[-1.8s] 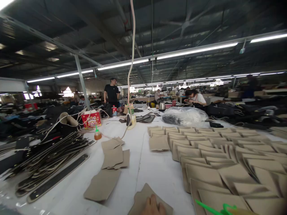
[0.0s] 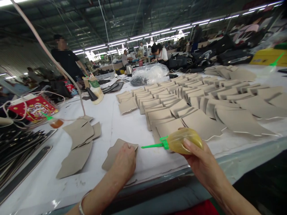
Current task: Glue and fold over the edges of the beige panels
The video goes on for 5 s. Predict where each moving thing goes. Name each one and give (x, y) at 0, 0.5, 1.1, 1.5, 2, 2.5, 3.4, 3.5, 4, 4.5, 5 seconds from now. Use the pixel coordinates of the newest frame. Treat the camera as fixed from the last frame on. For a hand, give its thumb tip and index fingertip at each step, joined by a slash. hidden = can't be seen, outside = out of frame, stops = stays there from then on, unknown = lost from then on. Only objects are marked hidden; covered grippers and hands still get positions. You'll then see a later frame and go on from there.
glue squeeze bottle with green nozzle: (182, 141) (168, 136) (154, 139) (155, 138) (158, 139) (157, 146) (157, 156) (158, 152) (158, 158) (159, 146) (160, 139)
small stack of beige panels: (119, 156) (124, 151) stops
left hand: (130, 155)/(134, 154) (134, 145)/(138, 145) (133, 147)/(141, 143) (134, 150)/(140, 146) (135, 149)/(140, 146) (134, 149)/(140, 144) (135, 150)/(139, 142) stops
right hand: (183, 138)/(182, 130) (164, 136)/(170, 124) (150, 142)/(153, 128) (150, 141)/(153, 127) (153, 141)/(158, 128) (153, 146)/(158, 133) (154, 158)/(156, 143) (154, 158)/(157, 142) (154, 161)/(157, 143) (155, 150)/(158, 136) (156, 143)/(160, 130)

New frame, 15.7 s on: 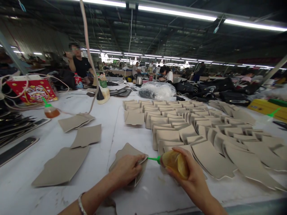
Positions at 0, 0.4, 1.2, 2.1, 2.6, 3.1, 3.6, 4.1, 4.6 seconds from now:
glue squeeze bottle with green nozzle: (174, 162) (175, 159) (175, 161) (175, 168) (175, 169) (173, 176) (173, 181) (175, 173) (176, 167)
left hand: (138, 165)/(147, 155) (140, 165)/(147, 157) (139, 164)/(147, 156) (141, 166)/(146, 157) (141, 166)/(145, 156) stops
right hand: (168, 163)/(173, 149) (171, 162)/(176, 148) (172, 164)/(176, 151) (172, 166)/(175, 153) (171, 172)/(174, 157) (170, 181)/(172, 163) (171, 184)/(173, 164) (172, 177)/(174, 160) (172, 169)/(176, 154)

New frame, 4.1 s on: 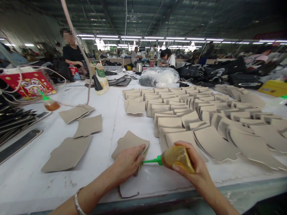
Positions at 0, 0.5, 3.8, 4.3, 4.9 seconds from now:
glue squeeze bottle with green nozzle: (176, 158) (177, 153) hidden hidden (196, 151)
small stack of beige panels: (130, 149) (131, 149) (135, 114) stops
small stack of beige panels: (89, 126) (89, 126) (123, 150) (119, 148) (124, 151)
left hand: (143, 155)/(145, 146) (142, 154)/(145, 146) (135, 163)/(134, 148) (135, 160)/(134, 146) (135, 155)/(141, 149)
right hand: (172, 162)/(175, 146) (173, 154)/(177, 140) unknown

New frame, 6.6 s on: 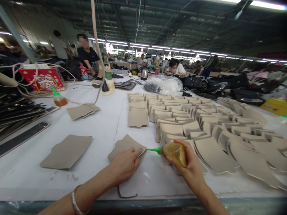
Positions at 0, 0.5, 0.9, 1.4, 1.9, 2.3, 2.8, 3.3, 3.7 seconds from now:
glue squeeze bottle with green nozzle: (174, 153) (173, 158) (170, 163) (172, 165) (170, 171) (171, 172) (173, 164) (173, 163) (173, 161)
right hand: (169, 155)/(175, 143) (169, 157)/(174, 145) (168, 162)/(172, 149) (167, 168)/(172, 154) (166, 174)/(170, 158) (166, 175)/(171, 159) (168, 168)/(174, 154) (169, 162)/(174, 149) (169, 161)/(175, 148)

